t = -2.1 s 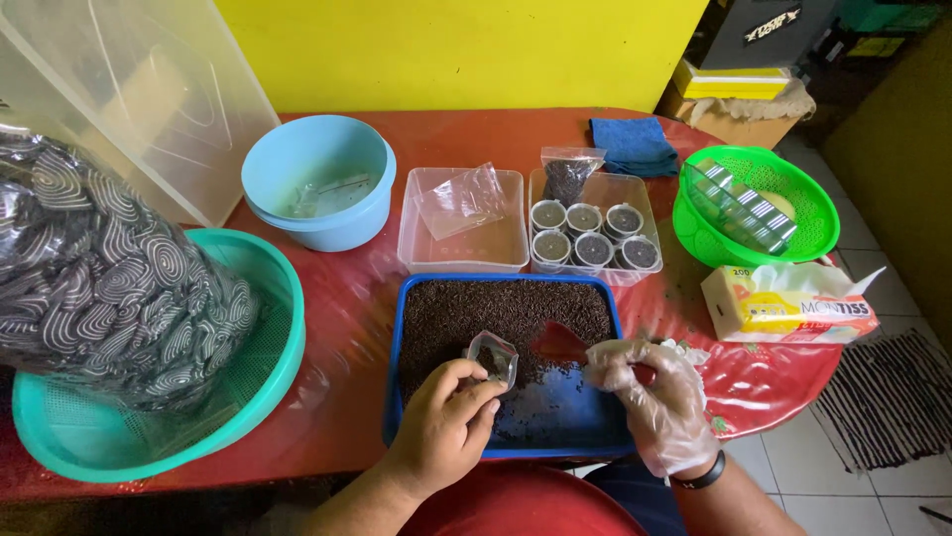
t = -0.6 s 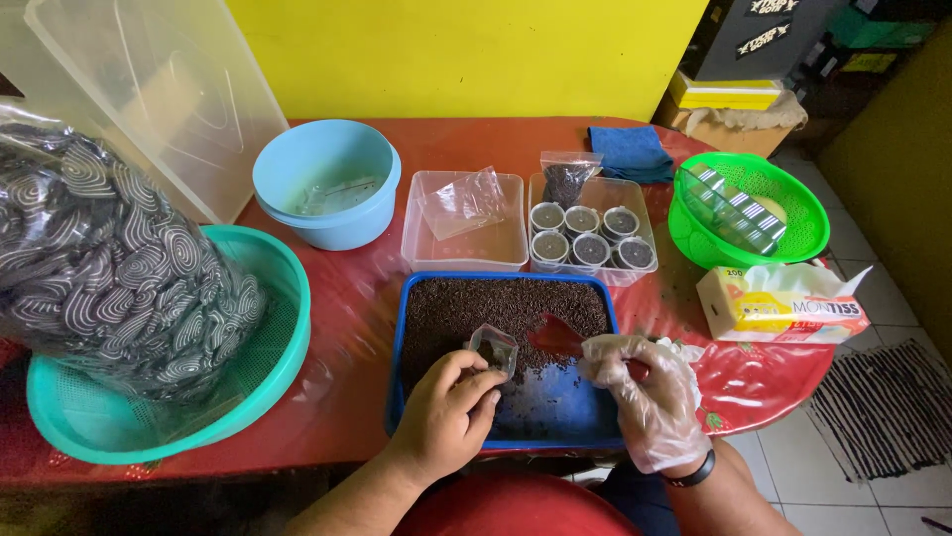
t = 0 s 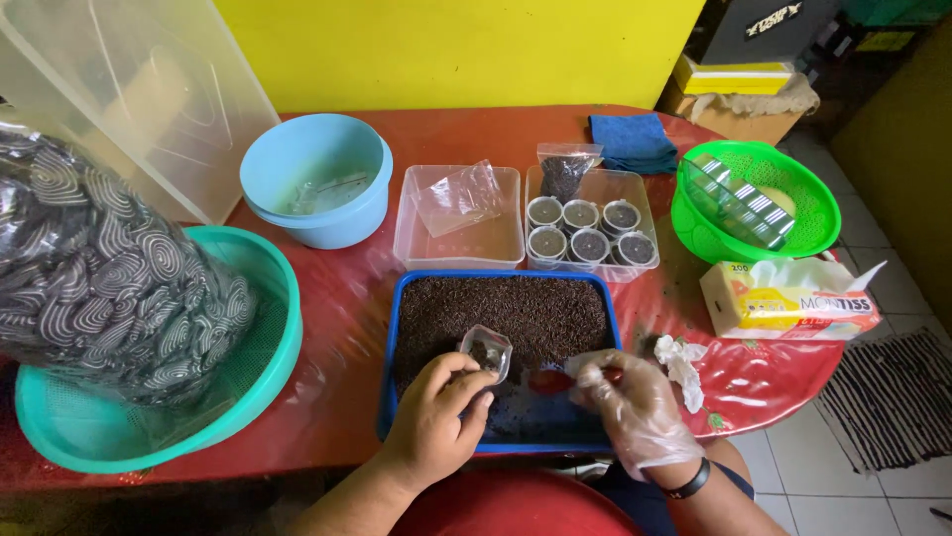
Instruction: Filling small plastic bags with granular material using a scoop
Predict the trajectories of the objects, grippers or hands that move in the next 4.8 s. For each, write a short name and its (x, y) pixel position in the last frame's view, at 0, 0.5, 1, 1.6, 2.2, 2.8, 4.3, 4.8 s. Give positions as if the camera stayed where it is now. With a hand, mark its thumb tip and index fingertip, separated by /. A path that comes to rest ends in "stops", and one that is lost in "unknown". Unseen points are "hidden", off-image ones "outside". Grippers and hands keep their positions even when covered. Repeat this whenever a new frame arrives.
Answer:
red plastic spoon: (564, 381) (566, 359) (559, 342) (558, 380) (553, 369) (542, 355) (547, 355) (576, 386)
right hand: (583, 372)/(572, 369) (573, 351)/(564, 350) (595, 365)/(577, 367) (576, 377)/(567, 381) (561, 367)/(553, 362) (572, 398)/(560, 380) (584, 388)/(571, 383) (591, 381)/(581, 376)

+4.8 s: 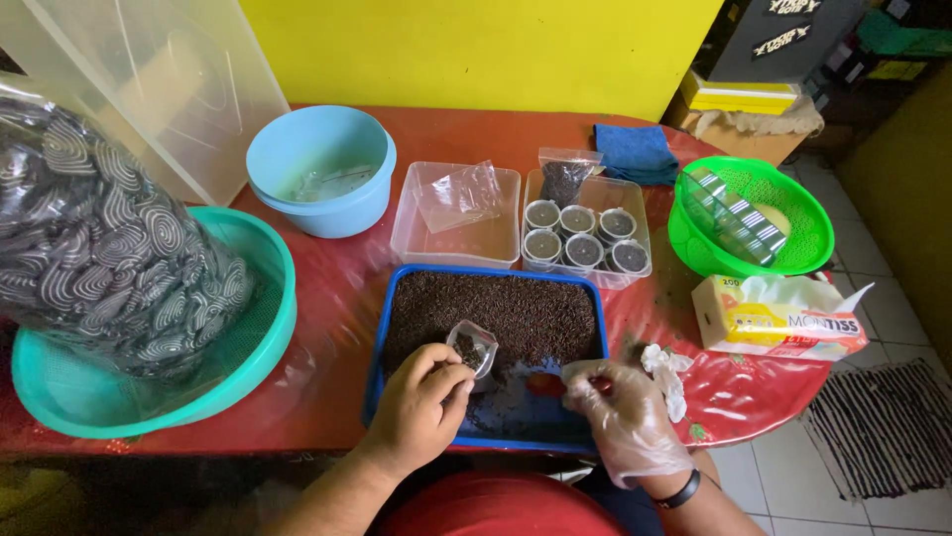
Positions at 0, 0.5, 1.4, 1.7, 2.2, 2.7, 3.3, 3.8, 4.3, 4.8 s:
red plastic spoon: (558, 386) (557, 360) (545, 387) (534, 374) (543, 362) (546, 348) (552, 383) (557, 365) (527, 353) (546, 384)
right hand: (573, 381)/(563, 377) (571, 373)/(565, 370) (560, 369)/(552, 372) (541, 355)/(536, 358) (554, 355)/(546, 354) (582, 368)/(576, 383) (575, 372)/(566, 375) (573, 361)/(565, 354) (554, 390)/(545, 381) (563, 372)/(555, 373)

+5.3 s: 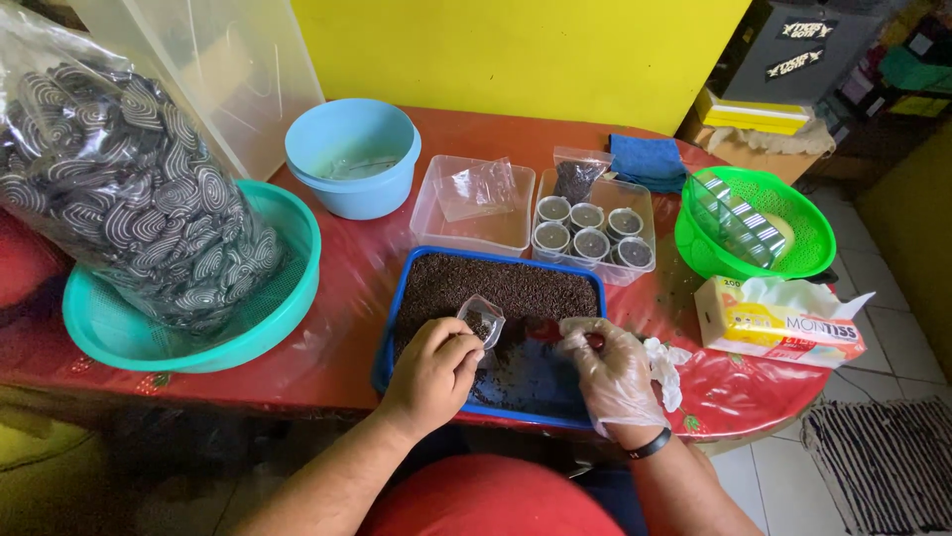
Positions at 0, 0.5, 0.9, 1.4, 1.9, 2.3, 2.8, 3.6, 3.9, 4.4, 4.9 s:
red plastic spoon: (555, 332) (546, 312) (544, 348) (557, 319) (544, 332) (533, 348) (549, 325) (538, 360) (533, 344) (549, 322) (530, 304)
right hand: (575, 327)/(564, 324) (569, 327)/(569, 324) (560, 346)/(551, 346) (582, 320)/(576, 325) (558, 326)/(558, 332) (539, 337)/(536, 340) (567, 325)/(562, 327) (560, 340)/(553, 344) (547, 343)/(542, 351) (579, 328)/(571, 324) (564, 325)/(557, 334)

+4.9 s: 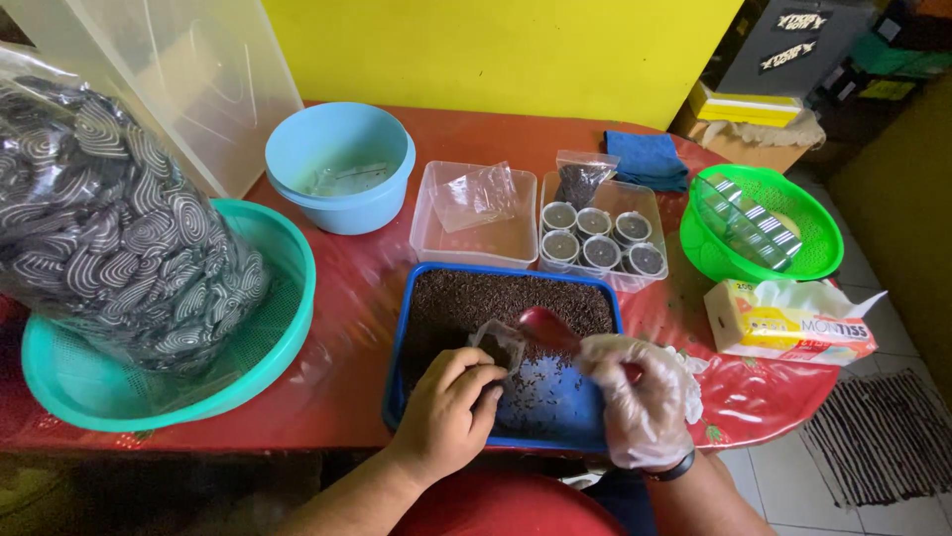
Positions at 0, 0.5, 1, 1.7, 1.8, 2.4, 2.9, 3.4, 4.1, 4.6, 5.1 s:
small clear plastic bag: (498, 348) (505, 349) (518, 347) (529, 362) (514, 344) (504, 312) (486, 316) (481, 316) stops
red plastic spoon: (562, 338) (570, 357) (569, 364) (574, 362) (573, 363) (567, 358) (534, 398) (531, 381) (554, 381) (549, 375) (538, 364)
left hand: (495, 389)/(502, 373) (500, 378)/(497, 373) (504, 322)/(501, 330) (525, 329)/(523, 340) (504, 305)/(502, 315) (501, 263)/(504, 276) (497, 287)/(493, 300) (490, 287)/(489, 300) (492, 293)/(492, 302) stops
right hand: (605, 363)/(592, 368) (598, 351)/(588, 354) (586, 348)/(581, 351) (586, 346)/(582, 351) (592, 344)/(586, 347) (584, 352)/(573, 346) (562, 379)/(542, 386) (567, 363)/(562, 385) (581, 361)/(564, 365) (568, 359)/(550, 364) (561, 354)/(543, 358)

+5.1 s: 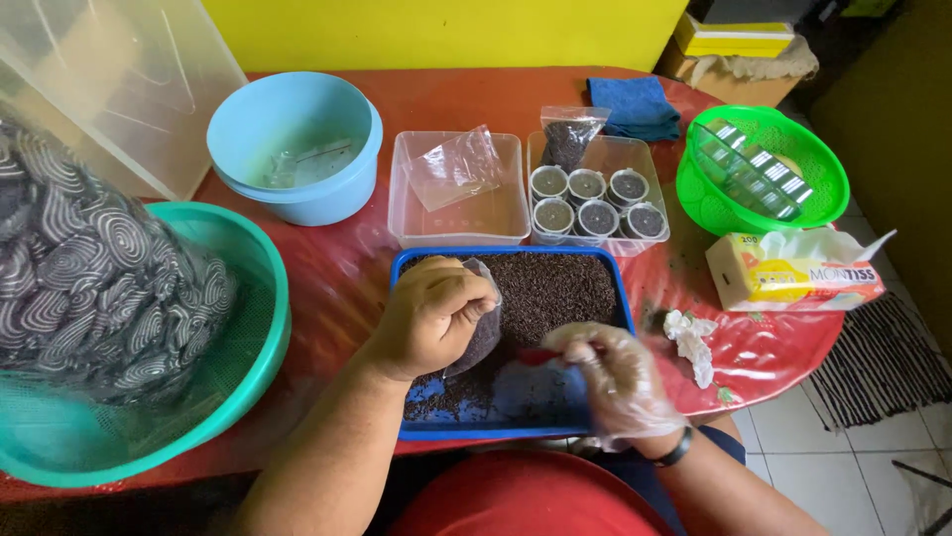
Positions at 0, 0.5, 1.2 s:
red plastic spoon: (546, 354) (572, 370) (611, 362)
right hand: (570, 343)/(550, 346) (610, 338)/(583, 352) (627, 336)/(618, 344)

